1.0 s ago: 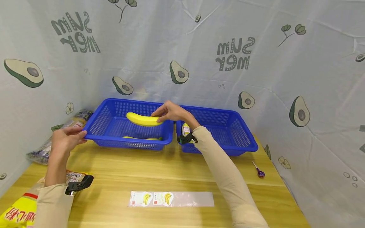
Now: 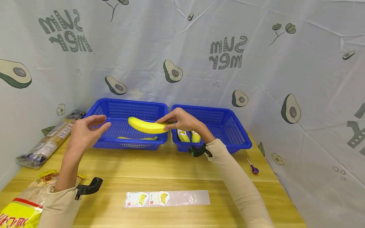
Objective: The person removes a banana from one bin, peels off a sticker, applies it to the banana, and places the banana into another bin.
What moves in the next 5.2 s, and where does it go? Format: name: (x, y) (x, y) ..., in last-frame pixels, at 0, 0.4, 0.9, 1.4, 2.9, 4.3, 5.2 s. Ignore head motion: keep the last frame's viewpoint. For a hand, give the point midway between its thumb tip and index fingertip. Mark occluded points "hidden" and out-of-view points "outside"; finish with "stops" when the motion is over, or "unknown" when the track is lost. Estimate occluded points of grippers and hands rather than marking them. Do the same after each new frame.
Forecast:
yellow banana: (147, 127) (149, 133) (157, 143) (162, 159) (167, 173) stops
left hand: (113, 120) (133, 129) (144, 137) (151, 156) (156, 172) (155, 196) (156, 197)
right hand: (166, 127) (169, 133) (179, 144) (186, 161) (186, 173) (185, 172) (188, 170)

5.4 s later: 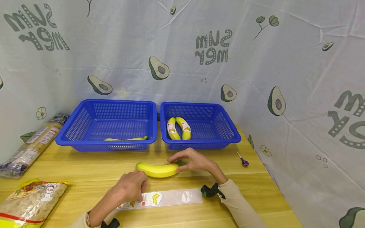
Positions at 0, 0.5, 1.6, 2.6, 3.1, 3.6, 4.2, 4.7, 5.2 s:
white banana sticker: (151, 199) (154, 199) (160, 194) (167, 176) stops
sticker backing strip: (160, 198) (160, 199) (164, 194) (162, 178) stops
left hand: (147, 198) (155, 203) (167, 192) (165, 176) stops

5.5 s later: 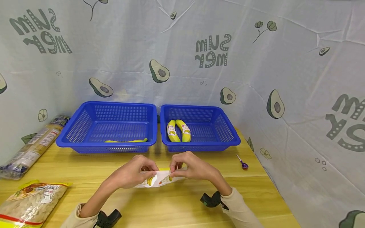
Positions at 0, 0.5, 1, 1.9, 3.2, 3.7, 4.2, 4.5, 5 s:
white banana sticker: (166, 179) (167, 178) (168, 177) (170, 175) (164, 173) stops
sticker backing strip: (161, 181) (162, 185) (161, 190) (167, 205) (164, 203) stops
left hand: (164, 177) (160, 182) (151, 191) (154, 203) (163, 173) (161, 173) stops
right hand: (177, 176) (179, 176) (178, 174) (178, 172) (175, 170) (175, 168) (174, 168) stops

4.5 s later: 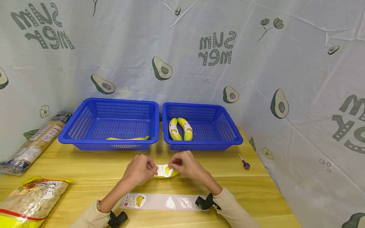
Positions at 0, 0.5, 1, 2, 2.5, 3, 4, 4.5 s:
yellow banana: (161, 172) (161, 172) (161, 172) (161, 171) (168, 176) (172, 173) (184, 134) (188, 122)
white banana sticker: (164, 171) (164, 172) (162, 172) (162, 171) (168, 176) (173, 174) (184, 134) (187, 119)
left hand: (162, 172) (161, 172) (167, 172) (161, 172) (167, 173) (169, 168) (176, 147) (175, 142)
right hand: (175, 167) (173, 168) (169, 172) (172, 169) (171, 172) (175, 170) (189, 128) (193, 112)

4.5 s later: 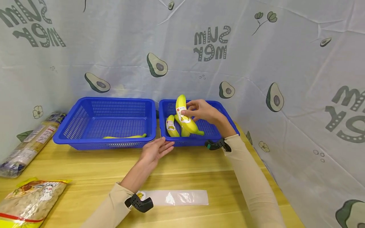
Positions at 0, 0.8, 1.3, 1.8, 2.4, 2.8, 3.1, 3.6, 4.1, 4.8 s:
yellow banana: (185, 118) (189, 115) (192, 121) (193, 125) stops
white banana sticker: (184, 115) (187, 112) (191, 120) (193, 124) stops
left hand: (172, 139) (171, 139) (170, 139) (170, 138) (170, 139) (171, 138) (171, 139) (162, 144) (139, 145) (98, 142)
right hand: (190, 108) (195, 108) (199, 117) (199, 124) (200, 121) (202, 121) (201, 120) (195, 109) (176, 110) (151, 114)

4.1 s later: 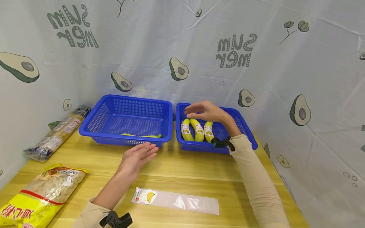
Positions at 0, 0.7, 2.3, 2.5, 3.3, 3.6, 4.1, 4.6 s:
yellow banana: (142, 136) (142, 136) (141, 136) (142, 133) (140, 128) stops
left hand: (155, 145) (118, 137) unknown
right hand: (193, 114) (170, 116) (133, 133) (135, 131) (144, 118) (145, 124) (144, 125) (145, 127)

